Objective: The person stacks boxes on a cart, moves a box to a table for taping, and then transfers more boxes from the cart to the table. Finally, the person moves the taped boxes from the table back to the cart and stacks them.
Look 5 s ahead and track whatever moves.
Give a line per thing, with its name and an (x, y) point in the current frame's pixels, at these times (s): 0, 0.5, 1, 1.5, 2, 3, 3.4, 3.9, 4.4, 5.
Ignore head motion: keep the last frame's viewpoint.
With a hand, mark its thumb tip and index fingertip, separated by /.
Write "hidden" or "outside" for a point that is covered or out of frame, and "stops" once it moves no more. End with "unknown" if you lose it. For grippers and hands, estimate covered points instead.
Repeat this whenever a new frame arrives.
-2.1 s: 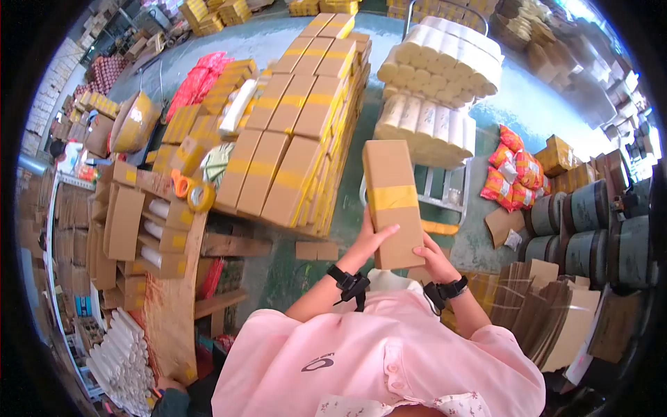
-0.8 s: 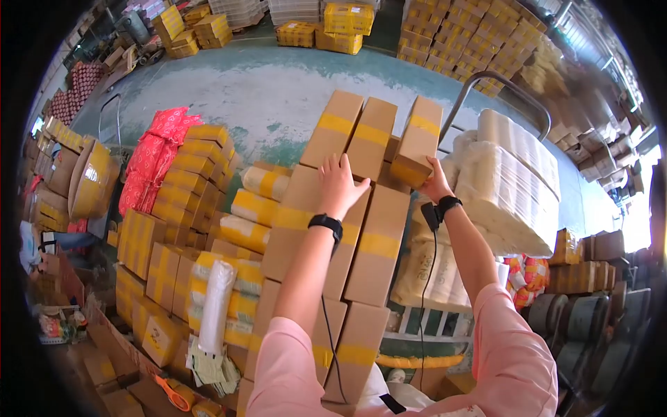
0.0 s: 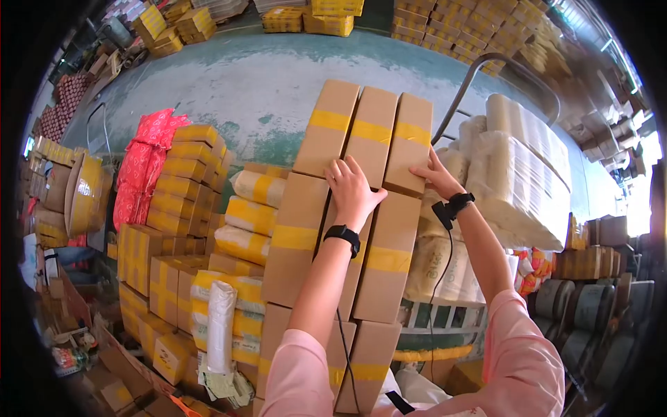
left hand: (378, 188)/(348, 158) (355, 215)/(330, 186) (340, 281)/(327, 253) outside outside outside outside outside outside outside
right hand: (414, 169)/(425, 142) (416, 170)/(426, 144) (438, 195)/(442, 181) (474, 372)/(467, 370) outside outside outside outside outside outside

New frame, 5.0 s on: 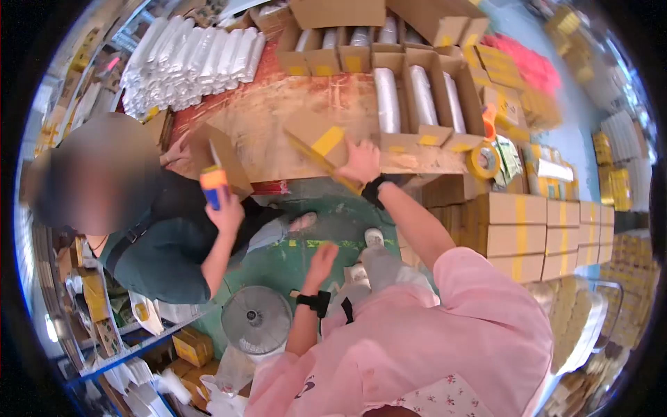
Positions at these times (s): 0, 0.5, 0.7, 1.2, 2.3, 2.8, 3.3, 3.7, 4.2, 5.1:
long cardboard box with yellow tape: (325, 148) (445, 284) (501, 278) (521, 259) (512, 246) stops
left hand: (336, 251)/(333, 246) (418, 274)/(420, 265) (450, 285)/(446, 271) (495, 281)/(483, 265) (337, 319)/(330, 319) (327, 320)/(324, 320) (338, 301)/(334, 301) (335, 303)/(332, 303) (322, 292)/(320, 294) (322, 293)/(319, 295)
right hand: (340, 169)/(351, 131) (438, 296)/(470, 267) (490, 289)/(521, 270) (505, 276)/(534, 260) (445, 314)/(447, 310) (426, 301)/(427, 301) (437, 291)/(437, 293) (435, 279)/(434, 283) (425, 279)/(427, 279) (425, 275)/(425, 276)

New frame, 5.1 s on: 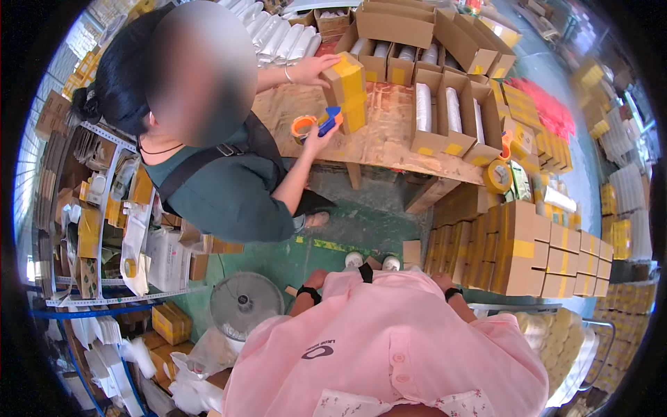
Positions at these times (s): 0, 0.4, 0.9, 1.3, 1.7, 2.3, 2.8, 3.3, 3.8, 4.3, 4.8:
long cardboard box with yellow tape: (345, 92) (345, 92) (345, 92) (345, 92) (345, 92) (377, 96) (488, 129) (587, 248) (577, 256) (577, 255) (561, 255)
left hand: (332, 276)/(326, 279) (335, 274)/(331, 278) (334, 278)/(331, 280) (333, 279)/(330, 282) (358, 250)/(354, 258) (363, 145)/(363, 156) (389, 210)/(394, 210) (511, 265)/(496, 241) (530, 255)/(519, 237) (529, 255)/(520, 238) (530, 255)/(511, 235)
right hand: (433, 276)/(432, 278) (433, 279)/(432, 281) (433, 278)/(433, 278) (434, 275)/(431, 278) (435, 246)/(434, 245) (439, 269)/(440, 269) (420, 210)/(421, 201) (560, 302)/(560, 283) (552, 289)/(548, 276) (551, 283)/(555, 264) (548, 282)/(553, 266)

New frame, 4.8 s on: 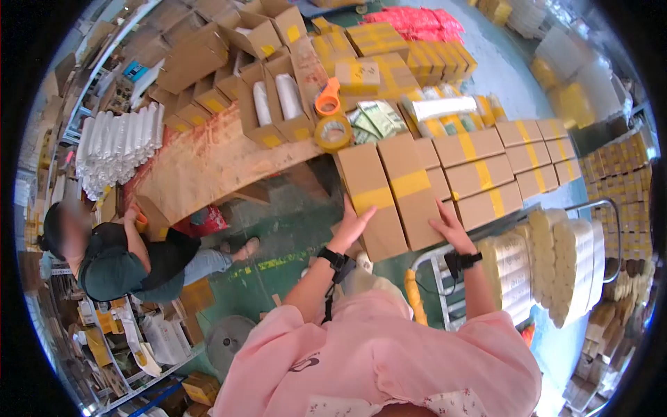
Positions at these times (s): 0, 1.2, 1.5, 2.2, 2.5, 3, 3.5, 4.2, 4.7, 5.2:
left hand: (374, 208)/(350, 194) (241, 303)/(240, 308) (244, 306)/(246, 306) (250, 301)/(253, 303) (250, 304)/(252, 304) (248, 308)/(250, 310) (249, 308)/(251, 309) (255, 306)/(256, 306) (253, 304)/(257, 303) (251, 301)/(252, 300)
right hand: (433, 223)/(436, 198) (334, 273)/(340, 273) (328, 260)/(333, 262) (328, 265)/(335, 267) (330, 265)/(335, 265) (326, 268)/(331, 269) (324, 269)/(329, 269) (330, 264)/(336, 264) (329, 266)/(335, 266) (334, 260)/(338, 263)

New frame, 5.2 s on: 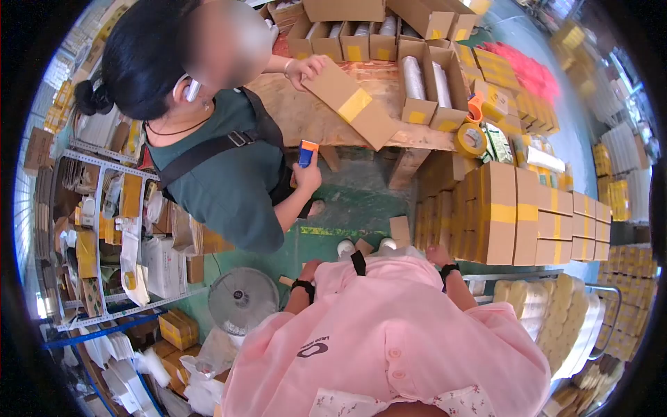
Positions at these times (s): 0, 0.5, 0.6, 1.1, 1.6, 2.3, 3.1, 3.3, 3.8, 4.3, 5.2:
long cardboard box with yellow tape: (351, 103) (351, 103) (351, 103) (348, 100) (369, 135) (573, 224) (553, 222) (550, 222) stops
left hand: (325, 267)/(323, 265) (386, 220)/(383, 215) (389, 220)/(387, 216) (368, 221)/(367, 222) (369, 152)/(377, 157) (554, 258)/(549, 223) (514, 228)/(496, 199) (514, 229)/(495, 199) (503, 221)/(483, 196) (368, 227)/(360, 227) (319, 253)/(312, 248)
right hand: (426, 252)/(427, 256) (411, 201)/(420, 190) (407, 183)/(420, 167) (372, 125)/(381, 92) (378, 176)/(398, 144) (543, 278)/(580, 258) (553, 242)/(565, 226) (551, 242)/(565, 225) (561, 248)/(574, 241) (437, 241)/(439, 237) (424, 251)/(426, 252)

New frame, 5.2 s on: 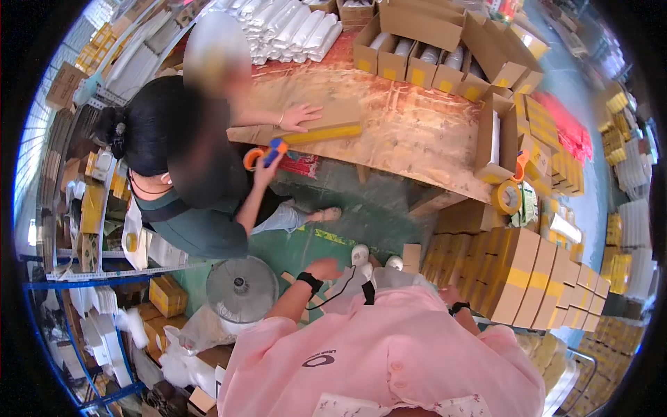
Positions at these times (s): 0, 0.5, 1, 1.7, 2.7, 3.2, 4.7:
long cardboard box with yellow tape: (318, 122) (318, 122) (318, 122) (318, 122) (318, 122) (318, 122) (419, 152)
left hand: (342, 275)/(335, 268) (296, 296)/(287, 290) (325, 293)/(320, 292) (323, 286)/(321, 285) (325, 286)/(322, 286) (325, 288)/(323, 288) (375, 273)/(374, 269)
right hand: (438, 292)/(438, 293) (434, 283)/(438, 283) (431, 282)/(436, 285) (434, 281)/(437, 284) (435, 280)/(435, 285) (432, 289)/(436, 289) (441, 184)/(457, 154)

